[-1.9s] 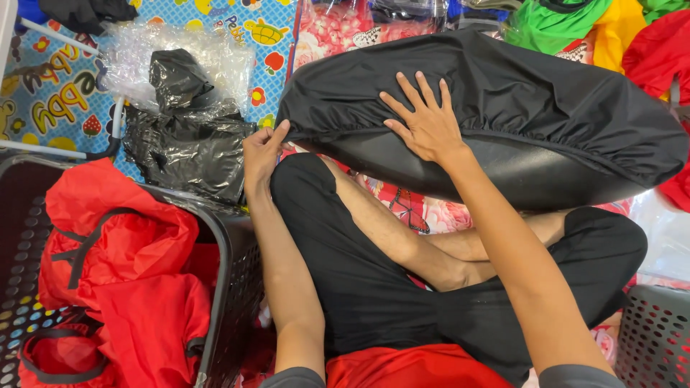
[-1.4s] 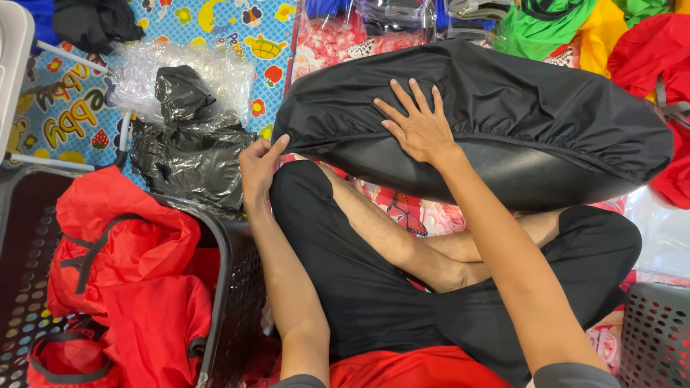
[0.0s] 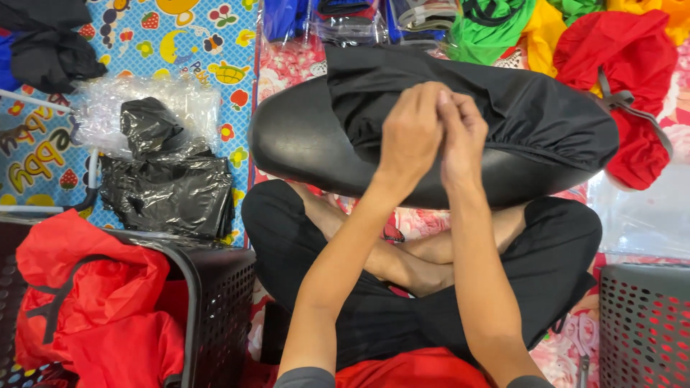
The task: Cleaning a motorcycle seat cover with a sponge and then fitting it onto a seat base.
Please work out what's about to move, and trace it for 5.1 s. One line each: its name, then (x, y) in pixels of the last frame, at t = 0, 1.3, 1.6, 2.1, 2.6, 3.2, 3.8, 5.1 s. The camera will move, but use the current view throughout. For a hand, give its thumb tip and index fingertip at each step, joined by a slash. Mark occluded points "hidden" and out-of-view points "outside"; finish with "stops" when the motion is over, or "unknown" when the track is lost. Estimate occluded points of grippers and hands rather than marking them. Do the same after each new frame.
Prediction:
black fabric seat cover: (469, 106) (471, 105) (471, 106) (476, 108) (478, 110) (489, 104) (499, 103) (494, 102)
left hand: (444, 96)/(445, 88) (372, 138)/(381, 134) (370, 140)/(374, 137) (368, 139)/(368, 133) (368, 139)/(368, 136) (463, 130)/(467, 104) (432, 59)/(422, 52) (355, 82)/(352, 71)
right hand: (444, 100)/(439, 100) (496, 135)/(499, 136) (494, 134)/(504, 134) (479, 140)/(485, 134) (478, 140)/(484, 135) (482, 141)/(488, 136) (494, 135)/(502, 127) (490, 129)/(487, 120)

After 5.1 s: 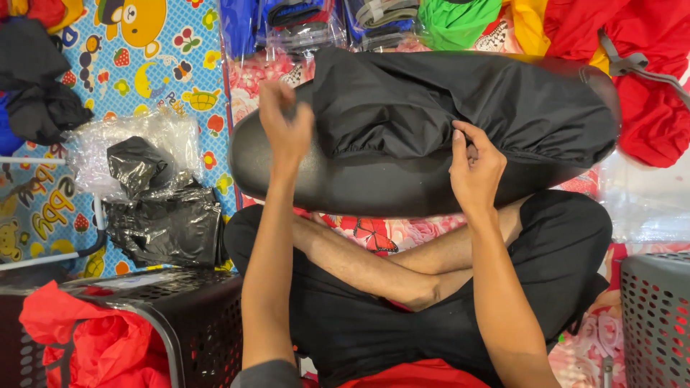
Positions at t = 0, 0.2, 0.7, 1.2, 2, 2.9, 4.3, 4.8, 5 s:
left hand: (304, 103)/(296, 93) (339, 165)/(321, 147) (326, 149)/(326, 149) (417, 164)/(422, 139) (397, 152)/(410, 105) (405, 153)/(407, 121) (410, 171)/(427, 126) (420, 170)/(437, 125) (420, 173)/(437, 129)
right hand: (457, 137)/(454, 127) (460, 143)/(454, 128) (451, 145)/(449, 140) (453, 143)/(451, 139) (448, 148)/(435, 136) (433, 147)/(436, 145) (424, 181)/(436, 156) (626, 305)/(617, 298) (590, 323)/(605, 306)

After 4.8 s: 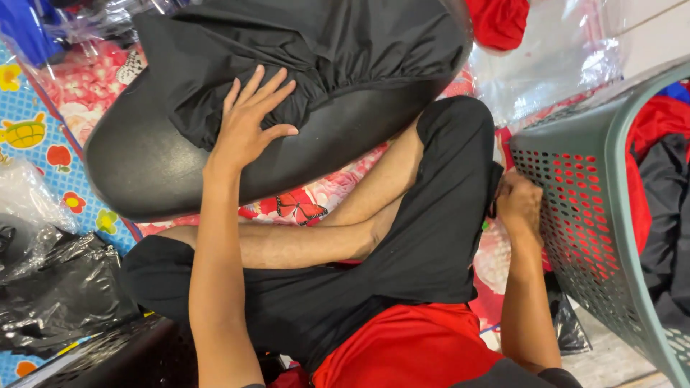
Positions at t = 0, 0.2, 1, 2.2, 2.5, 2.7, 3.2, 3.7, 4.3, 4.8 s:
black fabric seat cover: (307, 52) (310, 62) (310, 63) (304, 62) (305, 61) (305, 62) (305, 66) (301, 68) (288, 77) (294, 62)
green sponge: hidden hidden (447, 160) (270, 138) (270, 138) (278, 127) (278, 143) (303, 149) (304, 135) (304, 124)
left hand: (297, 140)/(294, 87) (299, 143)/(295, 92) (297, 148)/(300, 101) (293, 151)/(298, 101) (293, 152)/(299, 101) (293, 154)/(298, 99) (289, 155)/(297, 101) (291, 160)/(295, 102) (293, 144)/(296, 97) (292, 140)/(295, 93)
right hand: (510, 190)/(502, 187) (494, 215)/(499, 197) (441, 162)/(443, 155) (297, 138)/(282, 127) (296, 138)/(281, 126) (301, 131)/(287, 120) (297, 144)/(278, 130) (318, 153)/(302, 143) (303, 139)/(298, 138) (300, 142)/(297, 135)

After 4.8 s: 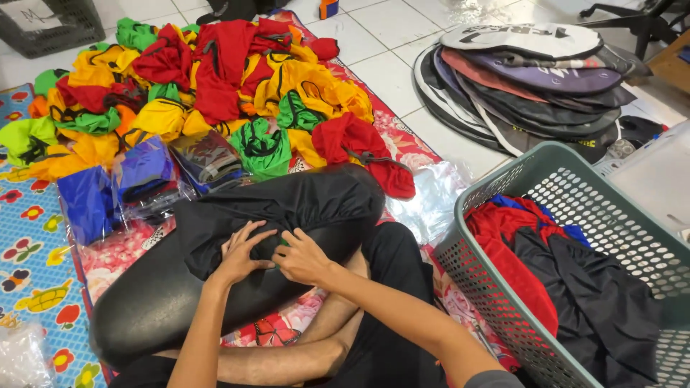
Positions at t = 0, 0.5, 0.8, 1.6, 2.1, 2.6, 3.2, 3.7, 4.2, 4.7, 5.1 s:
green sponge: (282, 246) (277, 242) (281, 244) (312, 234) (450, 304) stops
left hand: (274, 267)/(276, 233) (270, 268)/(273, 235) (272, 269)/(275, 235) (277, 274)/(280, 233) (245, 237)/(254, 228) (214, 286)/(201, 277) (203, 279)/(202, 272) (197, 282)/(197, 282) stops
right hand: (280, 265)/(277, 260) (275, 263)/(272, 259) (281, 250)/(283, 253) (311, 241)/(303, 238) (443, 306)/(446, 289) (290, 244)/(278, 242) (298, 219)/(297, 217) (281, 235)/(284, 244) (287, 238)/(282, 244) (286, 233)/(282, 240) (282, 242)/(288, 249)

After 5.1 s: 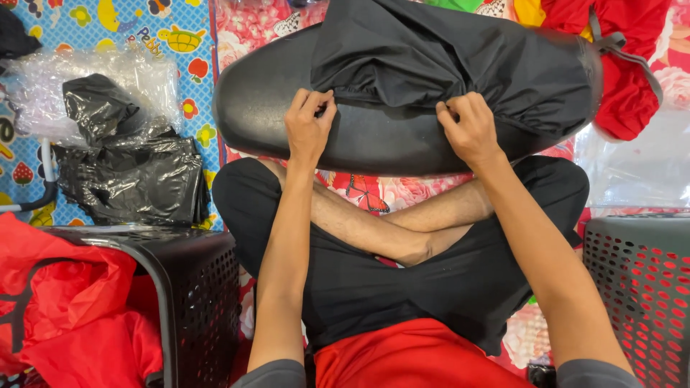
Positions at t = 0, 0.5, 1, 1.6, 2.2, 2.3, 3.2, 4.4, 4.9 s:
black fabric seat cover: (448, 65) (455, 70) (475, 76) (460, 73) (393, 55) (387, 55) (385, 47) (383, 64) (410, 81)
left hand: (329, 99)/(331, 98) (333, 107)/(335, 100) (442, 127)/(460, 106) (440, 128)/(460, 103) (431, 151)/(436, 132) (424, 162)/(427, 148) (343, 88)/(336, 100) (357, 128)/(342, 134) (423, 151)/(411, 168)
right hand: (442, 99)/(444, 111) (452, 112)/(446, 107) (465, 119)/(459, 116) (555, 126)/(565, 131) (360, 86)/(351, 72) (359, 100)/(347, 83) (435, 95)/(431, 96) (446, 98)/(453, 96) (461, 74)/(439, 91)

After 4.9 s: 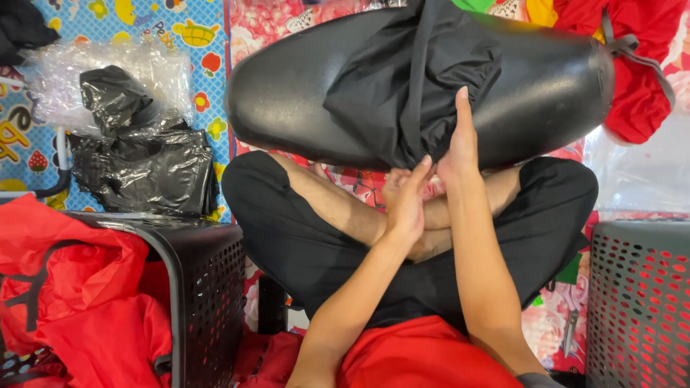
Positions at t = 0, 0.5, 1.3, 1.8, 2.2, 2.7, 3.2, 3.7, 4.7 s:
left hand: (427, 154)/(414, 170) (372, 86)/(357, 64) (354, 12)/(359, 7) (391, 74)/(390, 74) (406, 68)/(395, 86) (417, 100)/(400, 89) (417, 110)/(410, 109) (411, 98)/(396, 100) (434, 152)/(447, 135)
right hand: (466, 79)/(444, 94) (459, 72)/(453, 71) (448, 78)/(455, 79) (456, 70)/(462, 76) (458, 71)/(460, 77) (465, 66)/(458, 83) (464, 65)/(459, 80) (466, 67)/(463, 79) (455, 66)/(464, 81)

